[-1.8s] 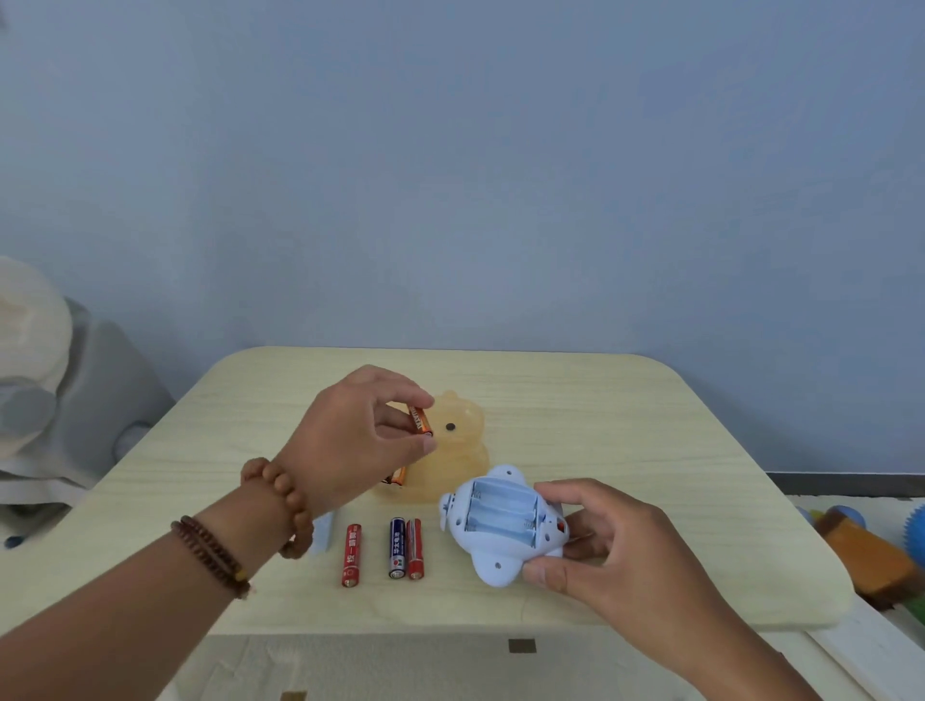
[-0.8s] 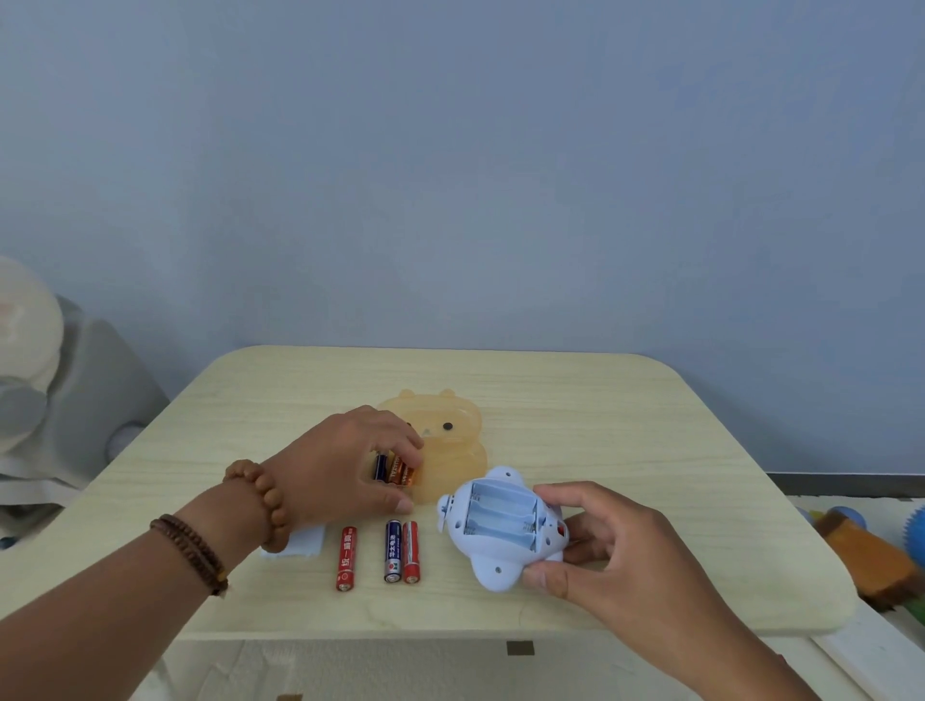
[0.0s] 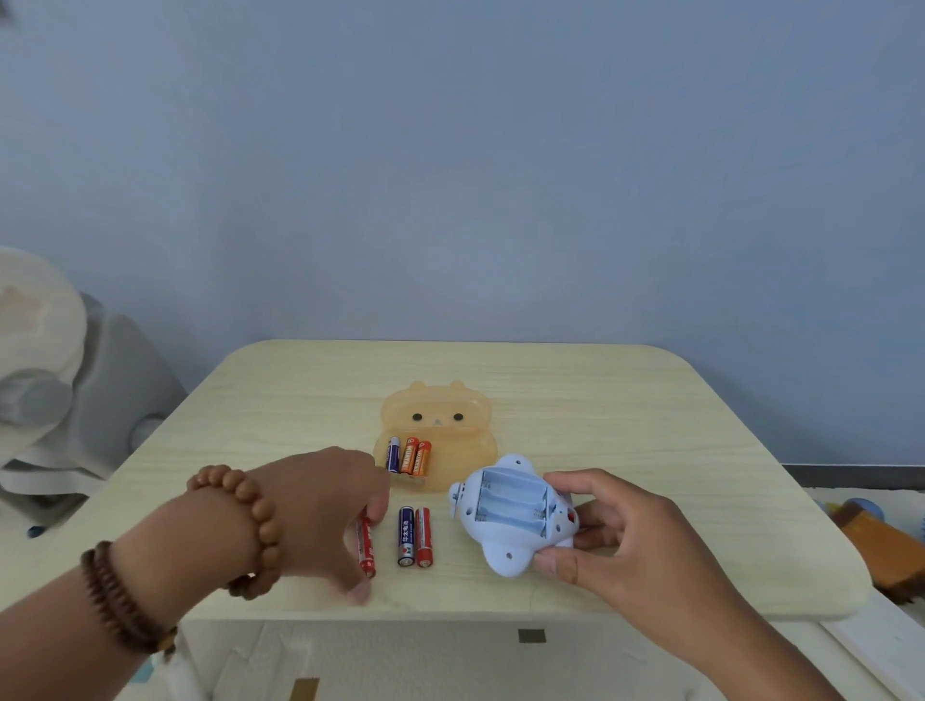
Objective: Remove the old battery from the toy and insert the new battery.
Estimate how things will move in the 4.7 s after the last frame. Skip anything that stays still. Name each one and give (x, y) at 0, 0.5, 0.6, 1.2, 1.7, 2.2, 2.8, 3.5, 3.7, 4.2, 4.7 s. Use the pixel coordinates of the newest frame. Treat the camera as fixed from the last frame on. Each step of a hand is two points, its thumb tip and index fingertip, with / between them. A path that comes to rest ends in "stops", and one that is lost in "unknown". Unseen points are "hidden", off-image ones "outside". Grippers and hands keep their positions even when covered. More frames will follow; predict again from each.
light blue plastic toy: (513, 513) (513, 516) (515, 516) (526, 527) (523, 527) (520, 529) (513, 525) (526, 526) stops
red AA battery: (366, 545) (467, 450) (493, 449) (519, 479) (525, 481) (522, 490) stops
left hand: (377, 587)/(385, 515) (488, 457)/(469, 455) (514, 454)/(496, 448) (533, 496)/(524, 471) (523, 486)/(538, 467) (527, 485)/(535, 480) (526, 513)/(506, 473) (508, 498)/(505, 481) (508, 498)/(505, 480) (432, 465)/(415, 445) (419, 546)/(432, 497)
right hand: (535, 569)/(538, 500) (535, 569)/(536, 499) (533, 570)/(536, 498) (536, 570)/(539, 498) (532, 569)/(533, 492) (537, 565)/(523, 491) (528, 549)/(527, 494) (542, 483)/(537, 492) (540, 491)/(537, 493) stops

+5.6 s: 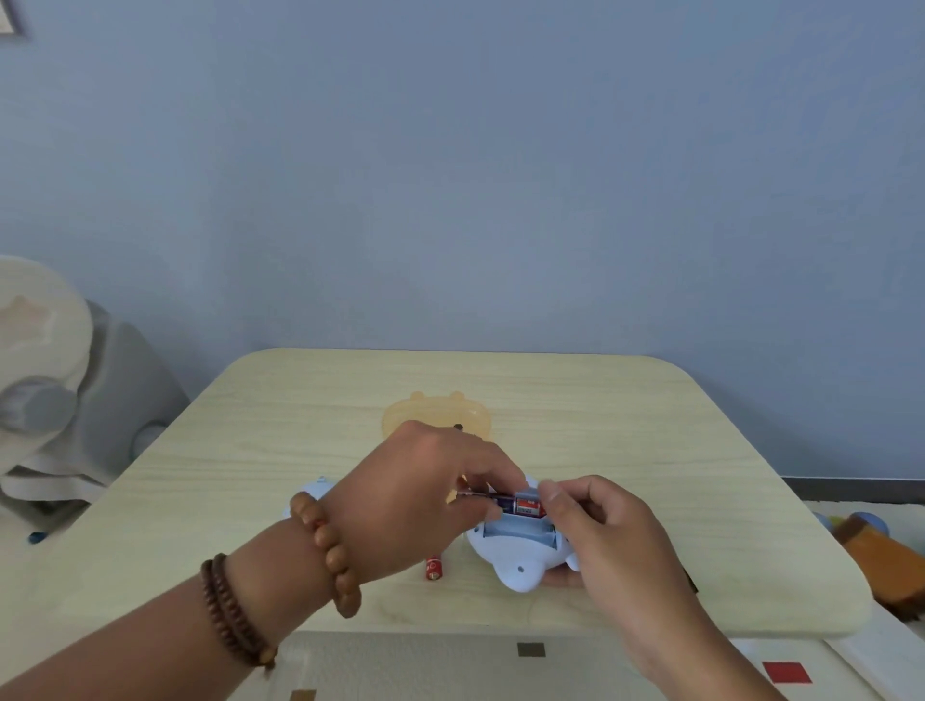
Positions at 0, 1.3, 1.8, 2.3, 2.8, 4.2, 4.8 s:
dark blue AA battery: (488, 497) (513, 520) (519, 523) (519, 524) (514, 525) (519, 525) (534, 526)
red AA battery: (434, 568) (434, 568) (434, 568) (434, 568) (440, 535) (510, 516) (527, 516)
left hand: (498, 507)/(524, 491) (508, 483)/(498, 462) (505, 516)/(486, 500) (511, 515)/(490, 501) (464, 553)/(440, 513) (509, 505)/(537, 478) (530, 521)/(558, 502)
right hand: (546, 482)/(537, 504) (544, 522)/(535, 505) (544, 523)/(538, 507) (543, 525)/(535, 505) (541, 522)/(536, 503) (536, 517)/(536, 501) (552, 500)/(536, 488)

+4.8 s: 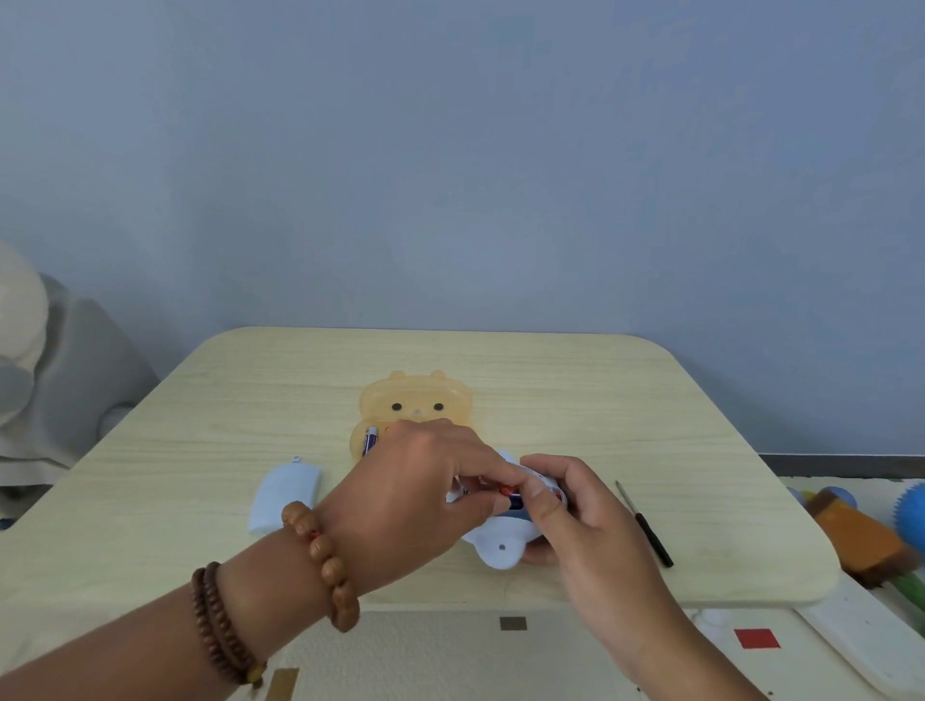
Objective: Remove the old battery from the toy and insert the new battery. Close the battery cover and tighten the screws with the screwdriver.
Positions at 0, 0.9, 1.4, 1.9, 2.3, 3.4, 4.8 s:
light blue plastic toy: (506, 520) (501, 516) (491, 501) (492, 507) (493, 507) (485, 517) (485, 520)
red AA battery: (511, 481) (510, 479) (491, 476) (489, 480) (493, 482) (501, 488) hidden
dark blue AA battery: (513, 503) (497, 496) (488, 492) (488, 499) (489, 501) (492, 504) hidden
red AA battery: (502, 490) (492, 501) (487, 506) (486, 517) (486, 521) (482, 520) hidden
light blue battery cover: (285, 494) (285, 494) (285, 494) (285, 494) (285, 494) (473, 459) (466, 497)
left hand: (509, 497)/(537, 478) (498, 501)/(506, 505) (486, 535)/(493, 430) (492, 551)/(495, 447) (488, 551)/(497, 447) (476, 504)/(499, 409) (468, 538)/(486, 462)
right hand: (532, 477)/(516, 465) (516, 500)/(511, 455) (517, 505)/(516, 459) (516, 515)/(508, 457) (519, 525)/(490, 482) (496, 522)/(490, 465) (525, 472)/(492, 478)

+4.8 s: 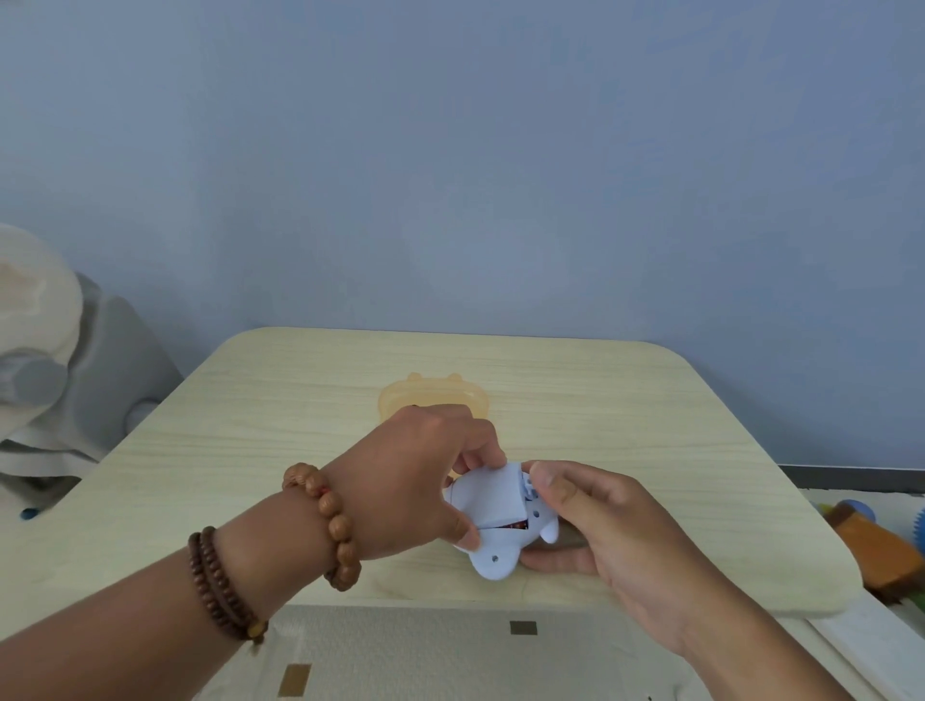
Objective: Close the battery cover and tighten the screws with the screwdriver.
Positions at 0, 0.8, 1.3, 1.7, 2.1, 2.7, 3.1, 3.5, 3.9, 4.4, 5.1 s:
light blue plastic toy: (503, 520) (505, 519) (509, 522) (510, 522) (510, 526) (512, 524) (521, 526) stops
light blue battery cover: (488, 496) (494, 496) (498, 503) (493, 504) (491, 512) (497, 510) (510, 513) stops
small black-handled screwdriver: hidden hidden hidden (650, 516) (608, 458) (585, 477) (562, 478) (563, 473) (560, 471) (562, 469) (572, 481)
left hand: (486, 538)/(505, 463) (513, 526)/(516, 456) (521, 534)/(516, 468) (516, 536)/(514, 469) (521, 542)/(516, 473) (524, 541)/(520, 472) (532, 541)/(532, 469) stops
right hand: (544, 473)/(510, 479) (545, 474)/(517, 474) (546, 479)/(529, 473) (628, 523)/(659, 530) (635, 459)/(631, 476) (591, 472)/(593, 487) (546, 418)/(546, 429) (559, 467)/(524, 435) (567, 472)/(531, 454) (565, 465)/(515, 437) (557, 443)/(529, 428)

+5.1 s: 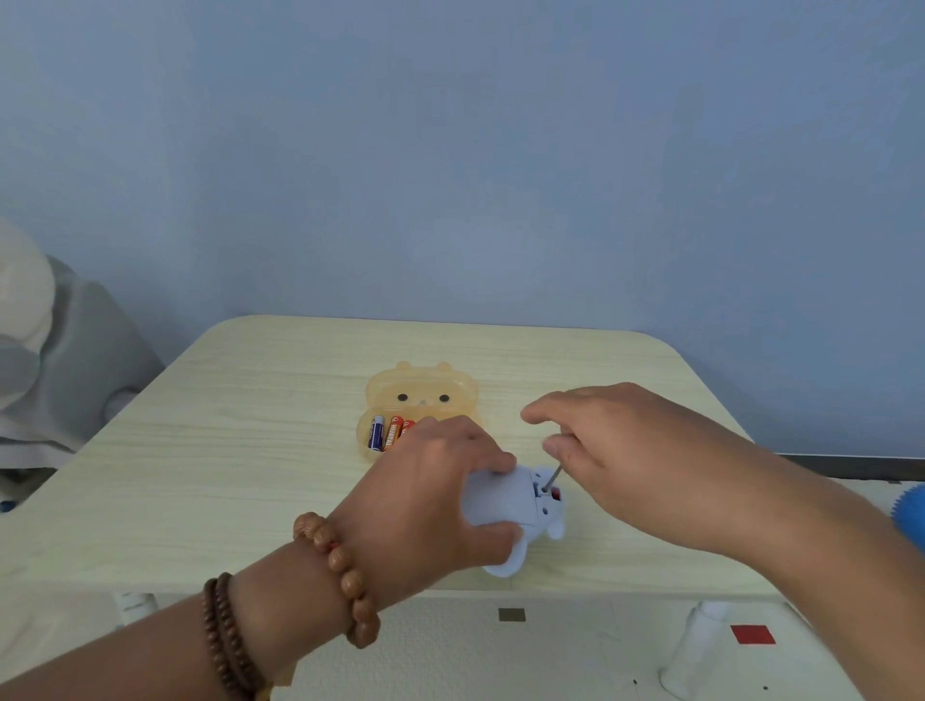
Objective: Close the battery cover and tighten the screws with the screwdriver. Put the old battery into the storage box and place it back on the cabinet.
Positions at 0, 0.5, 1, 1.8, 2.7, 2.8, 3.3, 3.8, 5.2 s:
light blue plastic toy: (512, 512) (512, 511) (509, 511) (508, 511) (506, 504) (505, 506) (518, 509) (555, 399) (535, 409)
light blue battery cover: (500, 497) (503, 498) (502, 496) (501, 497) (499, 497) (499, 497) (510, 504) (545, 399) hidden
small black-handled screwdriver: (559, 467) (564, 454) (558, 458) (590, 431) (624, 461) (635, 477) stops
left hand: (523, 527)/(521, 458) (524, 524)/(524, 454) (521, 522)/(521, 454) (521, 521)/(520, 456) (522, 524)/(520, 452) (521, 522)/(518, 453) (533, 552)/(529, 451) (546, 424)/(545, 375) (390, 476)/(358, 339)
right hand: (545, 431)/(518, 416) (556, 444)/(508, 392) (572, 448)/(507, 413) (616, 425)/(609, 445) (632, 480)/(627, 480) (626, 468)/(631, 459) (533, 607)/(513, 472) (559, 460)/(550, 379) (446, 369)/(451, 348)

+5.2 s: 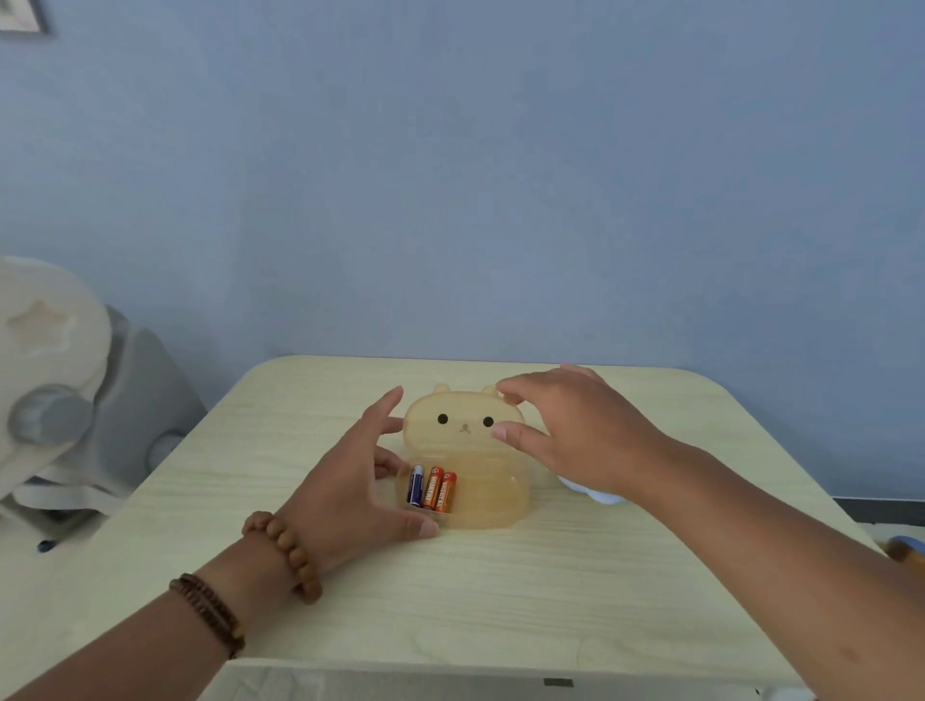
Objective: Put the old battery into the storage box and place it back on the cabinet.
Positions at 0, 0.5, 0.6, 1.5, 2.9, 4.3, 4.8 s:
yellow bear-face storage box: (464, 460) (447, 525) (449, 533) (504, 572) (515, 579) hidden hidden
orange AA battery: (447, 491) (447, 491) (447, 491) (485, 570) (486, 569) hidden hidden
small black-handled screwdriver: (735, 559) (735, 559) (735, 559) (735, 559) (745, 535) hidden hidden
left hand: (438, 532)/(402, 385) (424, 581)/(427, 467) (431, 578)/(429, 475) (469, 611)/(468, 520) (469, 625)/(474, 519) unknown
right hand: (495, 418)/(498, 394) (479, 551)/(481, 496) (481, 572)/(486, 511) (517, 628)/(521, 501) (740, 540)/(751, 567) unknown

